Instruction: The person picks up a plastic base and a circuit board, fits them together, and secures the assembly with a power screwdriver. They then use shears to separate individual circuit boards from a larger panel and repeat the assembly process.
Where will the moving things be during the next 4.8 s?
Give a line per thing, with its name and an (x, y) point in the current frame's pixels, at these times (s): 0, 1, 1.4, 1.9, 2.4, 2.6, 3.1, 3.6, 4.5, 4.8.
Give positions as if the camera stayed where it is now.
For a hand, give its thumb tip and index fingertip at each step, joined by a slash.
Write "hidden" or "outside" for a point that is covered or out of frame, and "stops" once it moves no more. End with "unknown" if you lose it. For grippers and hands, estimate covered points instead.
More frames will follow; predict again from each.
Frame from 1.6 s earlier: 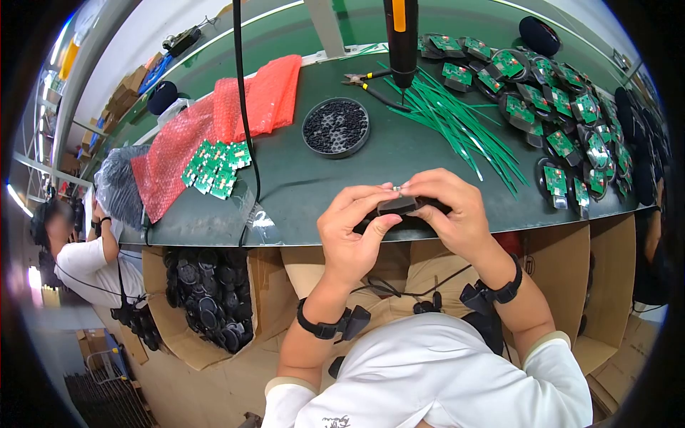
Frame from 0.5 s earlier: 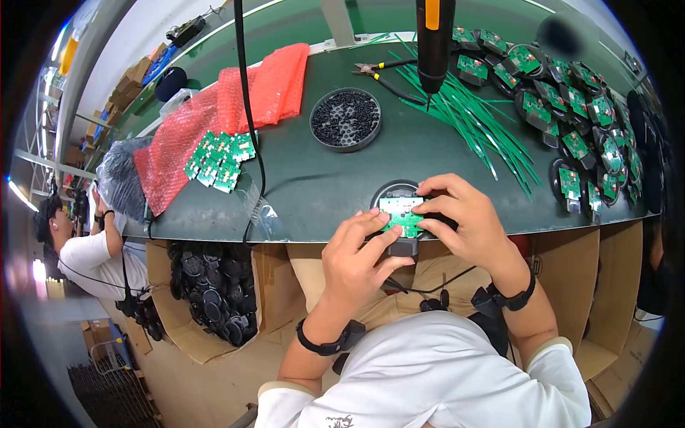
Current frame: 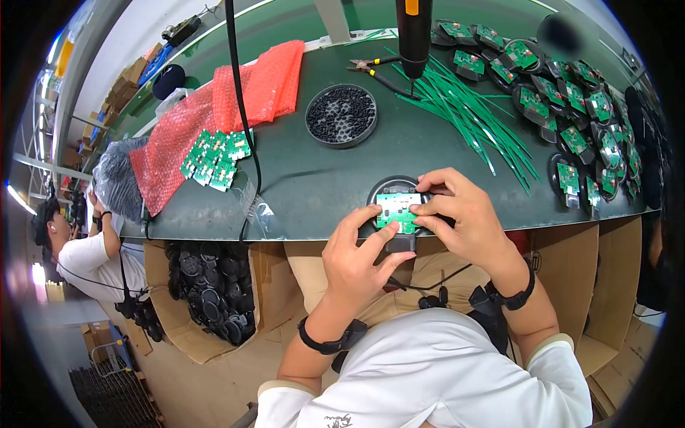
black and orange power screwdriver: (414, 34) (414, 34) (414, 34) (414, 34) (414, 34) (414, 34) (415, 1) (429, 20) (435, 37) (440, 43)
round black plastic base: (398, 211) (398, 210) (398, 211) (398, 210) (405, 189) stops
green circuit board: (398, 213) (399, 213) (398, 214) (398, 213) (405, 188) stops
left hand: (409, 254)/(393, 224) (413, 253)/(393, 225) (408, 255)/(392, 226) (410, 254)/(391, 223) (419, 224)/(399, 196) (351, 167)/(343, 163) (335, 116)/(329, 112) (341, 121)/(337, 114) (384, 186)/(384, 172) (384, 186)/(384, 173)
right hand: (420, 219)/(420, 210) (419, 218)/(422, 212) (420, 216)/(420, 206) (422, 218)/(422, 206) (427, 186)/(428, 176) (457, 155)/(460, 149) (394, 42)/(397, 21) (397, 50)/(376, 27) (366, 82)/(365, 66) (366, 85)/(365, 68)

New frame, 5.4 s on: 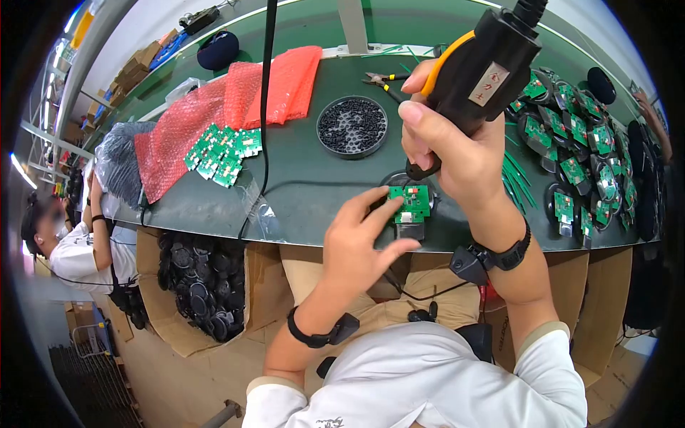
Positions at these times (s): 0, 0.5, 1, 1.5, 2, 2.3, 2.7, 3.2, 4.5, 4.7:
black and orange power screwdriver: (476, 83) (451, 89) (442, 93) (425, 105) (415, 103) (462, 63) (444, 23) stops
round black plastic base: (409, 204) (407, 205) (406, 205) (406, 207) (408, 209) (409, 207) (410, 245) (446, 256) hidden hidden
green circuit board: (409, 202) (408, 203) (408, 204) (409, 204) (408, 203) (409, 203) (414, 220) (447, 234) hidden hidden
left hand: (408, 236)/(394, 201) (416, 242)/(400, 205) (417, 241)/(400, 205) (413, 240)/(400, 209) (414, 242)/(400, 210) (405, 243)/(400, 207) (401, 243)/(396, 214) (424, 264)/(430, 235) (366, 199)/(368, 194) (365, 198)/(368, 192)
right hand: (402, 107)/(401, 88) (383, 116)/(384, 97) (378, 125)/(375, 104) (367, 146)/(370, 131) (365, 140)/(361, 116) (421, 82)/(424, 46) (434, 255)/(433, 231) (459, 258)/(466, 239) (640, 188)/(641, 189) (631, 177)/(630, 177)

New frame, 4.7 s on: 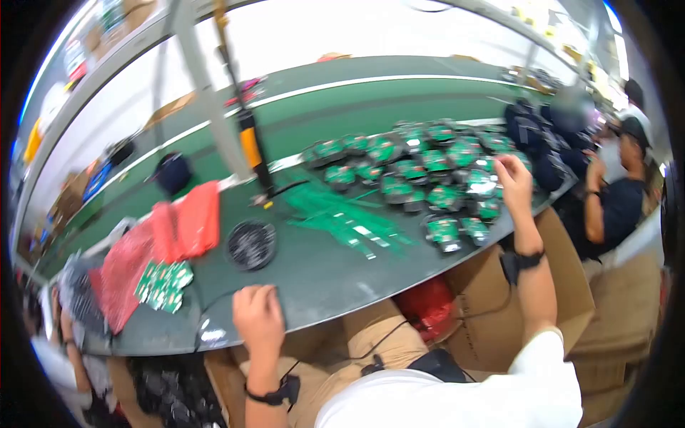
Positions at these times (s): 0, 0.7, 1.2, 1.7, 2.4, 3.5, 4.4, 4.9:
round black plastic base: hidden hidden hidden hidden hidden (169, 320) (263, 304) (263, 306)
green circuit board: hidden hidden hidden hidden hidden (169, 283) (169, 283) (181, 273)
left hand: (271, 294)/(270, 289) (253, 302)/(251, 299) (159, 408)/(157, 406) outside outside/(205, 427) (169, 334)/(168, 324) (288, 329)/(274, 315) (183, 279)/(169, 273)
right hand: (496, 163)/(496, 163) (346, 283)/(345, 282) (347, 281)/(345, 280) (354, 274)/(353, 272) (350, 277)/(346, 276) (345, 284)/(343, 283) (272, 279)/(264, 270) (274, 314)/(268, 294)

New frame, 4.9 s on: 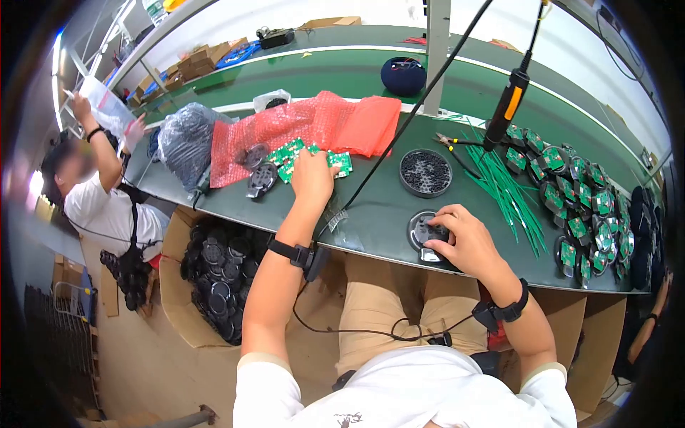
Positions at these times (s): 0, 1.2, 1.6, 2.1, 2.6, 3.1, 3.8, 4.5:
round black plastic base: (428, 233) (434, 245) (425, 236) (433, 248) (433, 248) (431, 232) (440, 234) (445, 231)
green circuit board: (336, 164) (447, 232) (438, 227) (431, 225) (431, 230) (433, 231) (441, 220) (448, 220)
left hand: (334, 170)/(322, 158) (434, 240)/(431, 214) (430, 253)/(420, 217) (424, 241)/(422, 212) (424, 243)/(421, 216) (424, 268)/(423, 222) (439, 245)/(435, 223) (442, 238)/(441, 219)
right hand: (429, 246)/(434, 225) (456, 235)/(457, 219) (449, 226)/(448, 217) (441, 237)/(441, 211) (446, 251)/(443, 223) (447, 247)/(447, 228) (449, 243)/(448, 224) (451, 238)/(452, 222)

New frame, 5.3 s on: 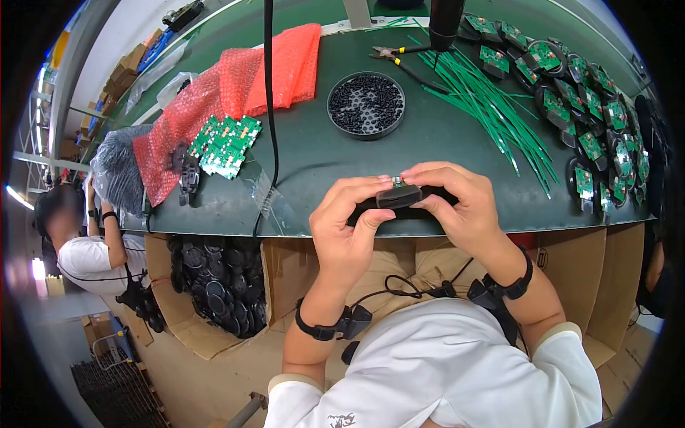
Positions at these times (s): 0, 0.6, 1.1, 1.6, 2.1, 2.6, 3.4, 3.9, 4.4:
black and orange power screwdriver: (446, 19) (446, 19) (446, 19) (446, 19) (446, 19) (446, 19) (446, 19) (446, 19) (517, 51)
green circuit board: (397, 181) (399, 185) (401, 187) (404, 191) stops
left hand: (393, 206)/(386, 183) (397, 210)/(389, 188) (395, 211)/(388, 191) (396, 230)/(399, 198) (404, 237)/(398, 202) (408, 240)/(392, 205) (399, 229)/(388, 206) (352, 107)/(343, 101) (357, 109)/(348, 107)
right hand: (417, 198)/(414, 179) (419, 201)/(416, 182) (420, 203)/(418, 186) (435, 208)/(425, 193) (420, 192)/(420, 172) (422, 194)/(421, 177) (426, 190)/(425, 177) (494, 58)/(499, 35) (489, 80)/(455, 33)

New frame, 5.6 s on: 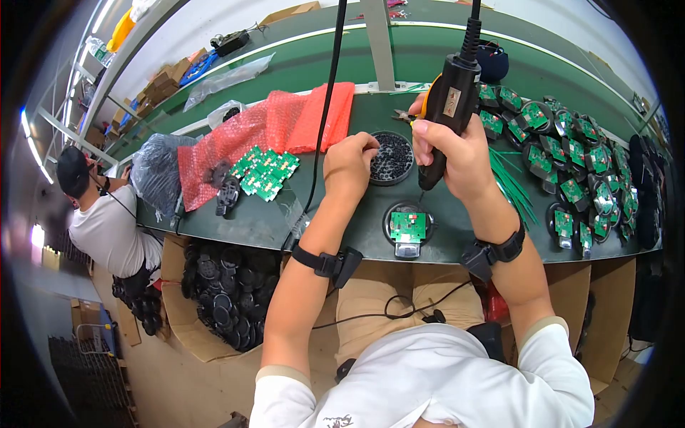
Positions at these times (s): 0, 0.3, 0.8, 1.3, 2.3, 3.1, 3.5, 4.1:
black and orange power screwdriver: (448, 116) (450, 120) (453, 134) (443, 138) (435, 137) (417, 147) (467, 108) (455, 67)
left hand: (376, 151)/(372, 146) (379, 195)/(381, 189) (391, 221)/(391, 211) (393, 224)/(390, 214) (413, 259)/(401, 229) (414, 260)/(401, 230) (394, 259)/(401, 226) (384, 251)/(394, 223)
right hand: (415, 123)/(409, 112) (411, 127)/(408, 120) (403, 144)/(402, 134) (395, 155)/(390, 140) (382, 161)/(383, 146) (376, 178)/(373, 161) (443, 128)/(448, 95) (438, 241)/(434, 218)

